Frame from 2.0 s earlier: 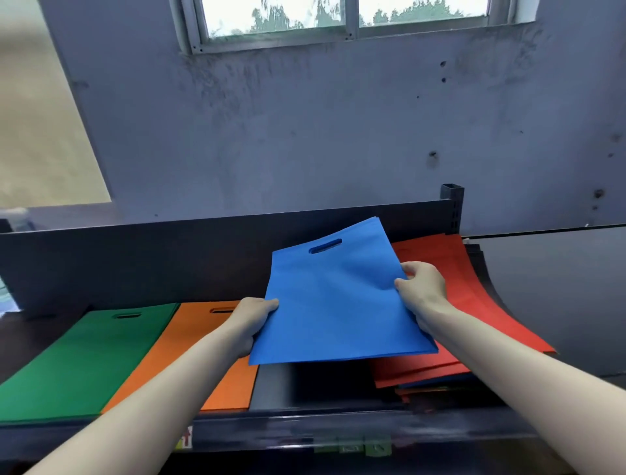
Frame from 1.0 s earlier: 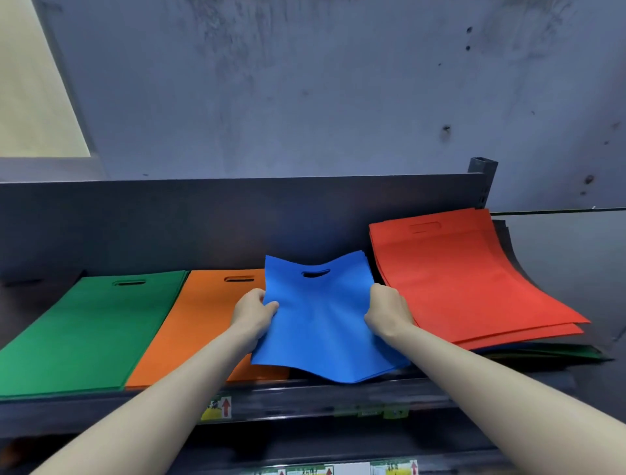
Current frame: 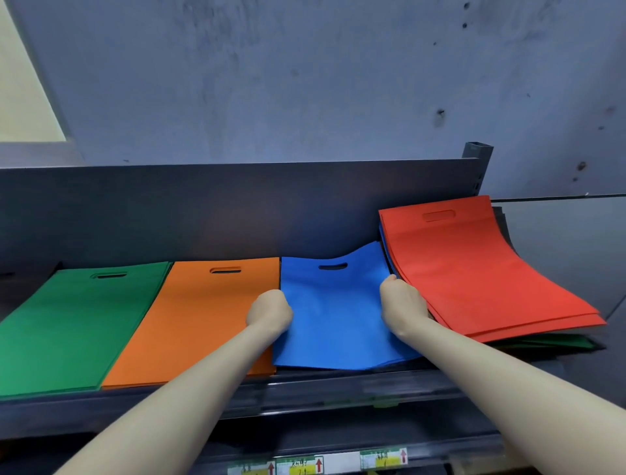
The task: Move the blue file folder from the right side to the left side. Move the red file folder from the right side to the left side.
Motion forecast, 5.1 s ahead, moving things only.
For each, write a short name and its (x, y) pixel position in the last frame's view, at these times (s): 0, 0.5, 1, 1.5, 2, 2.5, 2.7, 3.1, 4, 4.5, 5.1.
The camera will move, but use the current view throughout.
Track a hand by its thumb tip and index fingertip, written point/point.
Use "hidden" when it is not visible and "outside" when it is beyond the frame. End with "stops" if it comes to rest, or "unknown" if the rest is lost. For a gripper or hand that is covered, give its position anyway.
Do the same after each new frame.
blue bag bunch: (335, 311) (332, 314) (349, 312) stops
red bag bunch: (469, 272) (469, 272) (469, 272) (469, 272) (458, 275) (449, 274) (442, 276) (437, 261) (341, 262) (210, 291) (210, 306)
left hand: (275, 308)/(278, 313) (273, 316)/(279, 323) (317, 294)/(320, 290) (394, 275)/(393, 273) (405, 291)/(408, 288) (407, 287)/(414, 287) (404, 284)/(410, 284) (385, 269)/(398, 268) (276, 286)/(276, 280) (102, 325)/(109, 319) (118, 327)/(125, 317)
right hand: (404, 302)/(397, 284) (395, 327)/(388, 326) (399, 298)/(385, 291) (511, 287)/(495, 270) (538, 287)/(529, 284) (521, 269)/(509, 261) (517, 269)/(503, 254) (506, 270)/(506, 266) (418, 274)/(409, 262) (295, 304)/(277, 293) (289, 321)/(270, 312)

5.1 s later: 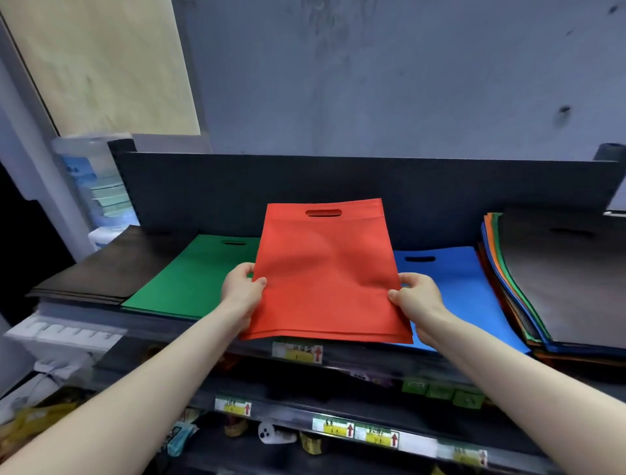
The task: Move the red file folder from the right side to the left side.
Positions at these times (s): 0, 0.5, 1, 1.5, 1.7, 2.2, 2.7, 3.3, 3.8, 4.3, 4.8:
red bag bunch: (326, 274) (369, 248) (391, 254) (403, 257) (406, 256) (408, 261) (411, 261) (289, 241) (165, 235) (93, 236) (52, 236)
black bag bunch: (577, 279) (577, 279) (591, 281) (602, 280) (606, 283) (607, 284) (521, 236) (400, 254) (288, 238) (197, 232) (164, 232)
left hand: (261, 277)/(266, 271) (308, 258)/(314, 253) (331, 252)/(338, 246) (343, 250)/(350, 246) (346, 249)/(353, 244) (348, 251)/(354, 246) (352, 250)/(361, 246) (228, 250)/(232, 243) (97, 248)/(99, 242) (20, 252)/(24, 247) outside
right hand: (396, 296)/(382, 285) (469, 264)/(452, 259) (522, 298)/(517, 298) (561, 275)/(544, 266) (536, 282)/(538, 289) (559, 292)/(548, 294) (495, 245)/(478, 239) (396, 221)/(385, 223) (264, 191)/(253, 196) (170, 183)/(158, 187) (138, 181)/(118, 180)

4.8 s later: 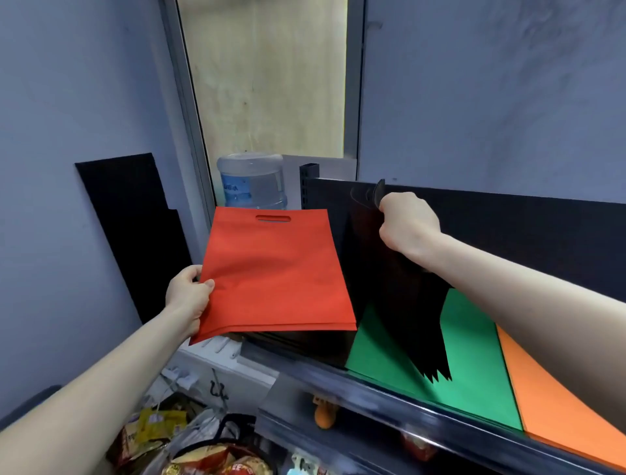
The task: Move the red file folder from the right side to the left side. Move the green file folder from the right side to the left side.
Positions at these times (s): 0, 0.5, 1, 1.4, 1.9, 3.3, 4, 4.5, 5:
red bag bunch: (273, 272) (216, 256) (213, 259) (215, 256) (234, 264) outside outside outside outside
black bag bunch: (401, 284) (328, 297) (341, 305) (341, 302) stops
left hand: (209, 279)/(217, 275) (159, 257)/(165, 252) (163, 264)/(165, 259) (166, 262)/(167, 256) (190, 266)/(192, 260) outside outside outside outside
right hand: (406, 225)/(395, 224) (313, 246)/(301, 246) (278, 293)/(281, 296) (278, 281)/(275, 287) (281, 272)/(276, 275) outside outside outside outside

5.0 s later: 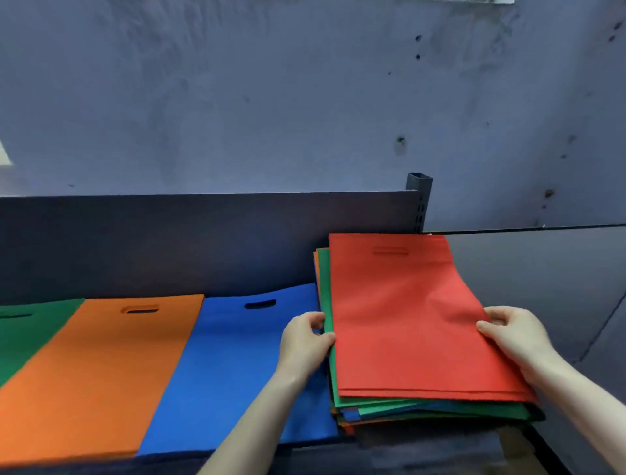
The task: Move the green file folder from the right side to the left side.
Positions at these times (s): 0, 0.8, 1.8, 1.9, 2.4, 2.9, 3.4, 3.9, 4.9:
red bag bunch: (411, 318) (421, 322) (420, 321) (412, 321) (396, 319) (405, 316) (419, 314) (428, 321) (320, 296)
green bag bunch: (327, 313) (327, 313) (338, 298) (323, 317) (306, 323) (303, 316) (319, 310) (248, 298) (43, 378)
left hand: (335, 337)/(341, 324) (336, 332)/(336, 338) (332, 319)/(330, 325) (312, 313)/(313, 318) (313, 333)/(311, 343) (298, 332)/(300, 333) (319, 333)/(324, 330) (196, 342)/(195, 334) outside
right hand: (478, 328)/(469, 319) (490, 333)/(477, 320) (487, 333)/(475, 320) (485, 330)/(472, 318) (468, 330)/(452, 318) (476, 328)/(462, 314) (420, 318)/(419, 297) (390, 324)/(392, 311) (146, 389)/(124, 365)

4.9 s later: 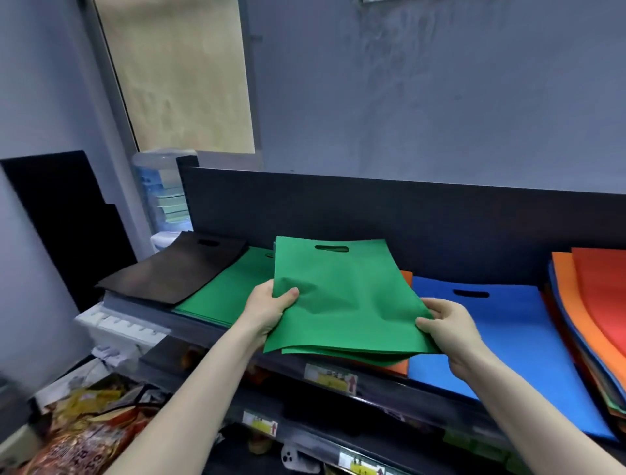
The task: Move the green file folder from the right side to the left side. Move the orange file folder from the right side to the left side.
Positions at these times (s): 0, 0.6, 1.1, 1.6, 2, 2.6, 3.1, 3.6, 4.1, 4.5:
green bag bunch: (344, 299) (289, 270) (241, 267) (236, 282) (242, 285) (344, 272) stops
left hand: (296, 291)/(299, 287) (239, 278)/(239, 269) (204, 269)/(201, 258) (203, 277)/(203, 268) (205, 277)/(208, 264) (220, 267)/(221, 250) (284, 282)/(296, 264) (435, 315)/(442, 289) (549, 392)/(546, 361) (578, 375)/(577, 351)
right hand: (423, 328)/(407, 305) (350, 299)/(348, 272) (295, 298)/(301, 275) (272, 304)/(281, 293) (275, 306)/(281, 291) (282, 293)/(294, 281) (334, 309)/(350, 288) (537, 382)/(549, 363) outside outside

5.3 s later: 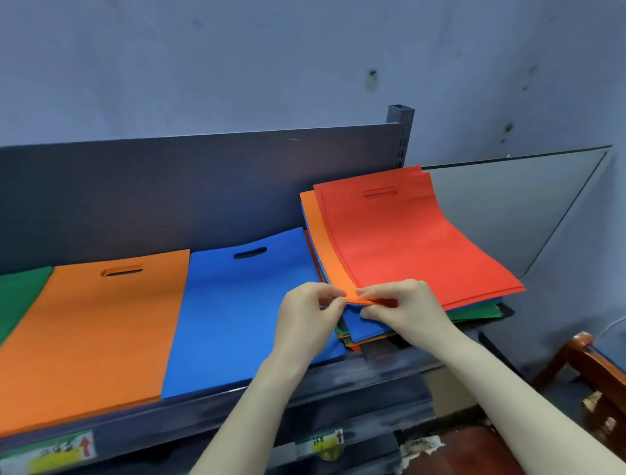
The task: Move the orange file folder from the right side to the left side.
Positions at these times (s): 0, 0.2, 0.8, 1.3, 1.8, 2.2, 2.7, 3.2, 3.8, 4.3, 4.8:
red bag bunch: (406, 243) (406, 243) (406, 243) (406, 243) (406, 243) (421, 249) (418, 249) (414, 249) (399, 236) stops
orange bag bunch: (328, 250) (328, 252) (328, 253) (327, 250) (332, 257) (333, 254) (315, 242) (280, 255) (244, 279) (210, 280) (116, 306)
left hand: (341, 296)/(347, 294) (343, 293)/(347, 301) (344, 304)/(343, 291) (340, 297)/(343, 299) (345, 274)/(339, 277) (322, 265)/(328, 252) (296, 251)/(300, 233) (236, 273)/(237, 253) (197, 308)/(196, 284) (124, 328)/(118, 317) outside
right hand: (361, 315)/(354, 299) (366, 305)/(358, 296) (371, 296)/(364, 297) (378, 284)/(376, 288) (364, 278)/(360, 271) (377, 281)/(364, 271) (376, 278)/(362, 263) (378, 281)/(369, 283) (345, 261)/(340, 275) (305, 284)/(290, 274) (179, 321)/(165, 309)

